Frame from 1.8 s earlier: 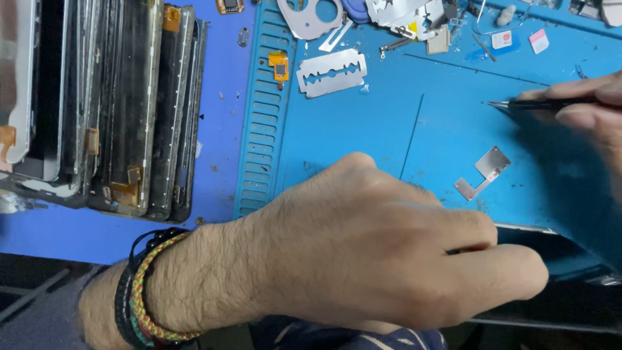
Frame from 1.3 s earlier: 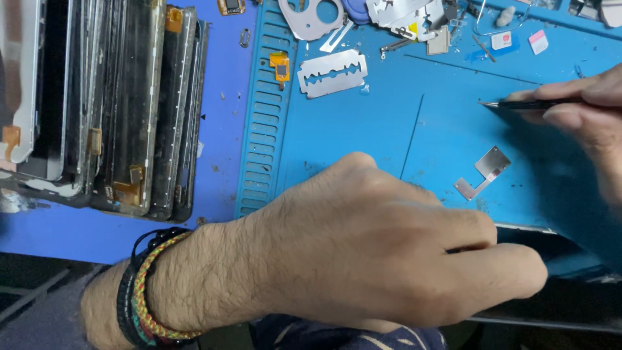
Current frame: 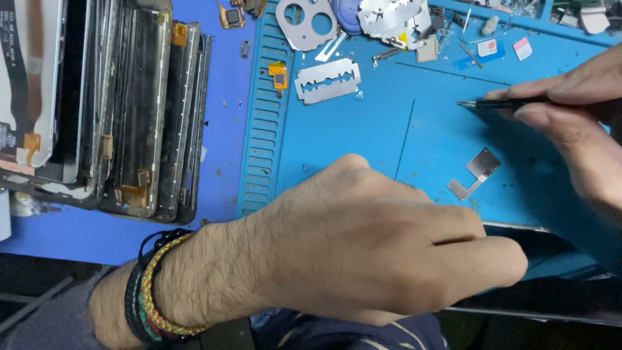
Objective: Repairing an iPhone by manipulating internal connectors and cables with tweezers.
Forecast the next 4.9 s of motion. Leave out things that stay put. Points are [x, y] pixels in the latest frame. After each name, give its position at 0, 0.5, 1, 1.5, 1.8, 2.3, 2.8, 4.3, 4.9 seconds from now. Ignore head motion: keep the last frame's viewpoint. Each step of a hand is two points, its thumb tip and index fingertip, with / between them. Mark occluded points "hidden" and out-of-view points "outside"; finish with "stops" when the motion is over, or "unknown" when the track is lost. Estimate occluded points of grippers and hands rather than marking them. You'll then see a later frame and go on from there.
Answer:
black curved tweezers: [544, 100] [566, 101] [549, 102] [553, 99] [547, 103] [550, 104] [542, 108] [566, 181] [560, 158]
black iPhone display panel: [535, 274] [535, 279] [535, 280] [536, 279] [536, 280] [532, 274] [532, 275] [563, 290] [556, 288]
left hand: [457, 262]/[470, 258] [462, 263]/[458, 263] [461, 265]/[458, 261] [462, 264]/[462, 263] [465, 265]/[469, 260] [461, 258]/[464, 256] [460, 259]/[456, 262] [455, 303]/[478, 274] [454, 298]/[472, 259]
right hand: [524, 110]/[505, 93] [554, 104]/[542, 100] [527, 111]/[515, 96] [533, 100]/[518, 90] [530, 112]/[513, 96] [528, 108]/[517, 101] [527, 117]/[513, 100] [511, 190]/[477, 139] [490, 176]/[502, 138]

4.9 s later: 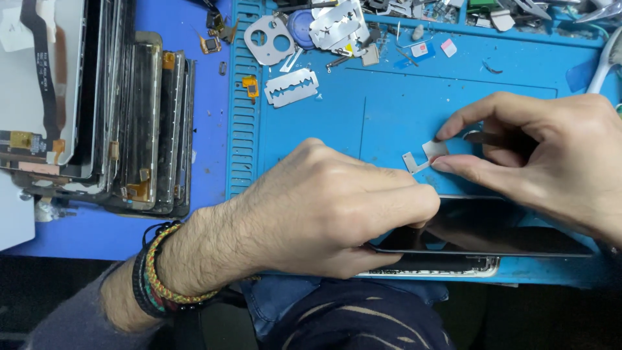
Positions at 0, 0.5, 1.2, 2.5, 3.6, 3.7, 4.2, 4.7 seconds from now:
black curved tweezers: [496, 140] [521, 111] [551, 76] [508, 79] [534, 92] [534, 92] [543, 79] [501, 76]
notched metal connector cover plate: [428, 156] [426, 141] stops
black iPhone display panel: [474, 228] [470, 220] [465, 198] [454, 199] [456, 204] stops
left hand: [408, 252]/[411, 214] [393, 248]/[407, 212] [408, 217]/[416, 201] [406, 204]/[413, 200] [406, 201]/[416, 206] stops
right hand: [445, 161]/[450, 129] [508, 133]/[526, 110] [562, 83]/[540, 76] [505, 79]/[500, 70] [529, 90]/[519, 84] [537, 94]/[529, 85] [534, 81]/[511, 84] [478, 85]/[477, 77]

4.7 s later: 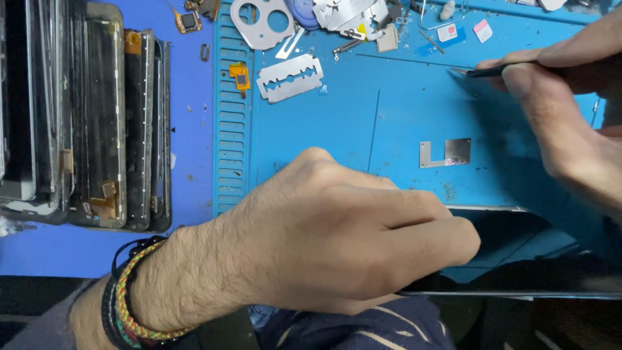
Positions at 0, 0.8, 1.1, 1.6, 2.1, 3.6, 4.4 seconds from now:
black curved tweezers: [539, 66] [554, 69] [572, 77] [579, 80] [573, 88] [586, 130] [583, 148]
black iPhone display panel: [498, 253] [500, 253] [501, 250] [501, 250] [499, 250] [501, 251] [512, 255]
left hand: [424, 244]/[444, 247] [426, 242]/[437, 247] [431, 238]/[441, 247] [434, 234]/[444, 243] [430, 236]/[444, 241] [428, 242]/[440, 246] [414, 241]/[434, 246]
right hand: [511, 77]/[506, 65] [539, 77]/[529, 72] [581, 87]/[540, 83] [585, 97]/[551, 87] [608, 123]/[582, 114] [560, 152]/[561, 127] [547, 148]/[564, 131]

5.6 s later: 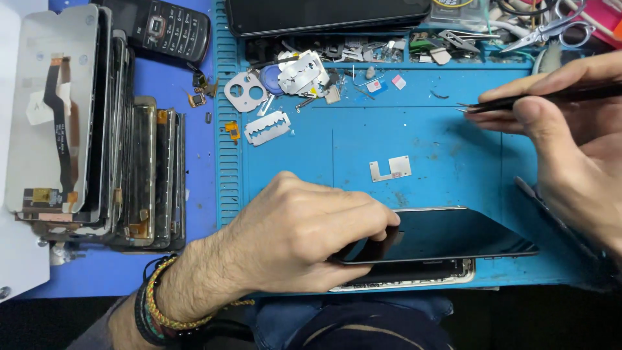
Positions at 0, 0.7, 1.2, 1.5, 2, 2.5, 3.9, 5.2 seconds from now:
black curved tweezers: [549, 98] [484, 97] [477, 100] [479, 100] [486, 98] [486, 97] [485, 112] [486, 168]
black iPhone display panel: [431, 236] [427, 232] [425, 230] [427, 230] [426, 229] [426, 228] [426, 229] [423, 223]
left hand: [372, 265]/[382, 230] [362, 269]/[369, 232] [371, 267]/[369, 229] [367, 261]/[371, 231] [373, 266]/[371, 231] [373, 268]/[371, 228] [363, 255]/[372, 228] [358, 254]/[373, 220]
right hand: [526, 92]/[527, 82] [448, 102]/[471, 83] [444, 104]/[457, 95] [445, 104]/[458, 103] [456, 100]/[460, 95] [453, 105]/[456, 99] [455, 117]/[458, 111] [479, 181]/[464, 159]

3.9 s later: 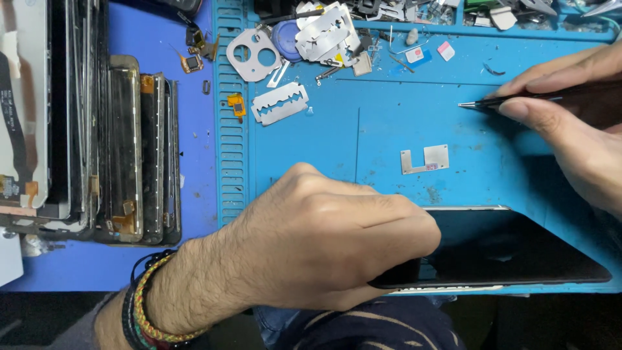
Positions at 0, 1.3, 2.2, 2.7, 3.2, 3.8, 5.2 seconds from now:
black curved tweezers: [549, 95] [534, 163] [527, 139] [521, 115] [524, 101] [526, 88] [521, 65]
notched metal connector cover plate: [427, 159] [427, 159] [430, 139] [433, 116] [434, 109] [432, 99] [432, 91]
right hand: [508, 99]/[512, 92] [521, 177]/[508, 150] [475, 150]/[496, 121] [476, 127]/[486, 114] [473, 110]/[492, 92] [474, 97]/[496, 67] [480, 89]/[485, 67]

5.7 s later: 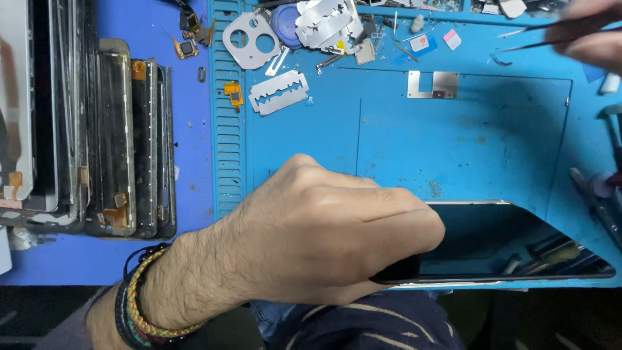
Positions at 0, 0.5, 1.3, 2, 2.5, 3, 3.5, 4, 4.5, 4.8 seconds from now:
black curved tweezers: [573, 33] [585, 52] [565, 53] outside outside outside outside [603, 236] [589, 219] [583, 215]
black iPhone display panel: [483, 243] [495, 245] [498, 248] [505, 270] [504, 270] [502, 282] [499, 276] [478, 251] [470, 237] [464, 224]
left hand: [393, 263]/[408, 238] [402, 274]/[420, 240] [402, 279]/[418, 241] [411, 281]/[430, 254] [427, 269]/[434, 253] [424, 278]/[429, 266] [424, 269]/[422, 256] [408, 237]/[406, 226] [392, 232]/[400, 215] [409, 226]/[398, 185]
right hand: [567, 102]/[554, 94] [567, 73]/[565, 70] [507, 60]/[537, 40] unknown

